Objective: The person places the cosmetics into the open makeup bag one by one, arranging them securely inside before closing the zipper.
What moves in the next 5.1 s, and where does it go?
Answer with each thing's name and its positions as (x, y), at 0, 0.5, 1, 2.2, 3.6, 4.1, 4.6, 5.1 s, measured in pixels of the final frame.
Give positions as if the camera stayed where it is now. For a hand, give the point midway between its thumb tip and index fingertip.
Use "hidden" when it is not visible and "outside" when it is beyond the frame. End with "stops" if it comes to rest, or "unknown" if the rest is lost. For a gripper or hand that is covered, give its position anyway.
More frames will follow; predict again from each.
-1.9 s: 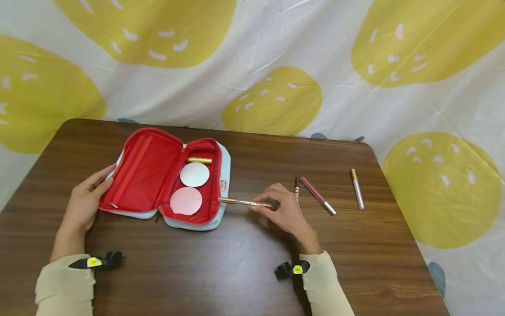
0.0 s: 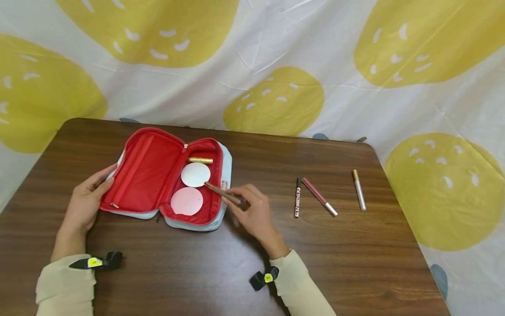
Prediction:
brown makeup pencil with gold cap: (225, 195) (215, 200) (211, 207) (209, 192) stops
right hand: (231, 195) (225, 207) (221, 217) (212, 209) (298, 181) (298, 187) (295, 189) (293, 188)

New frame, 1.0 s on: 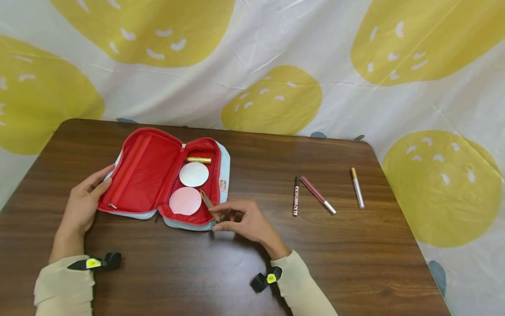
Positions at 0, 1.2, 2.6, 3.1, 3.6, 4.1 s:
brown makeup pencil with gold cap: (210, 206) (208, 192) stops
right hand: (219, 217) (210, 208) (296, 180) (297, 185) (293, 188) (292, 187)

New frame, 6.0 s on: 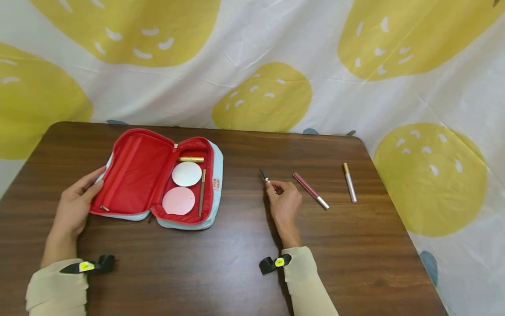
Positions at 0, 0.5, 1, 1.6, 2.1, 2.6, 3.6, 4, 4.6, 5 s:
black and pink patterned eyeliner: (269, 184) (253, 179) (235, 178) (220, 179) (212, 183) (207, 184) (199, 193) stops
right hand: (271, 181) (256, 177) (239, 176) (224, 177) (217, 177) (212, 177) (216, 182) (218, 181) (230, 181) (234, 182)

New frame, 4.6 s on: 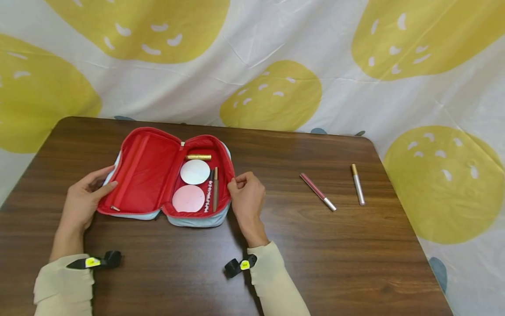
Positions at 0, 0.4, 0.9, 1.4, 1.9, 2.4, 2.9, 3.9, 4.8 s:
right hand: (239, 180) (242, 181) (245, 181) (248, 182) (248, 183) (244, 175) (264, 172) (309, 183) (323, 192)

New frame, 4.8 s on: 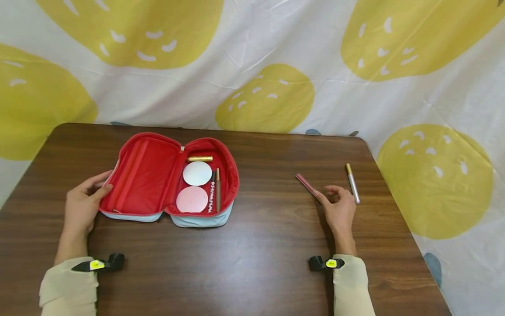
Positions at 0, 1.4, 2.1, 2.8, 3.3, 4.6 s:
pink lip gloss with silver cap: (313, 191) (312, 190) (295, 180) (278, 173) (261, 169) (231, 171)
right hand: (320, 189) (313, 190) (298, 181) (281, 174) (266, 172) (237, 174)

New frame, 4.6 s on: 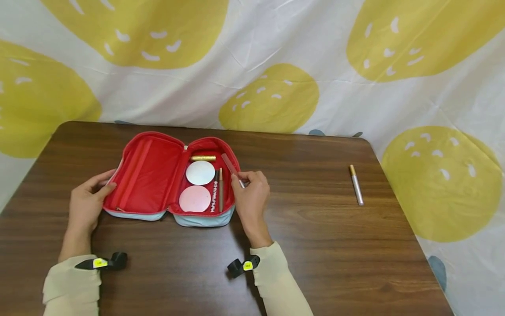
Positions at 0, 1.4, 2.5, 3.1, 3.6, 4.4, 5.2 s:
pink lip gloss with silver cap: (234, 171) (226, 182) stops
right hand: (240, 174) (247, 169) (307, 167) (348, 179) (362, 184) (354, 186) (355, 187)

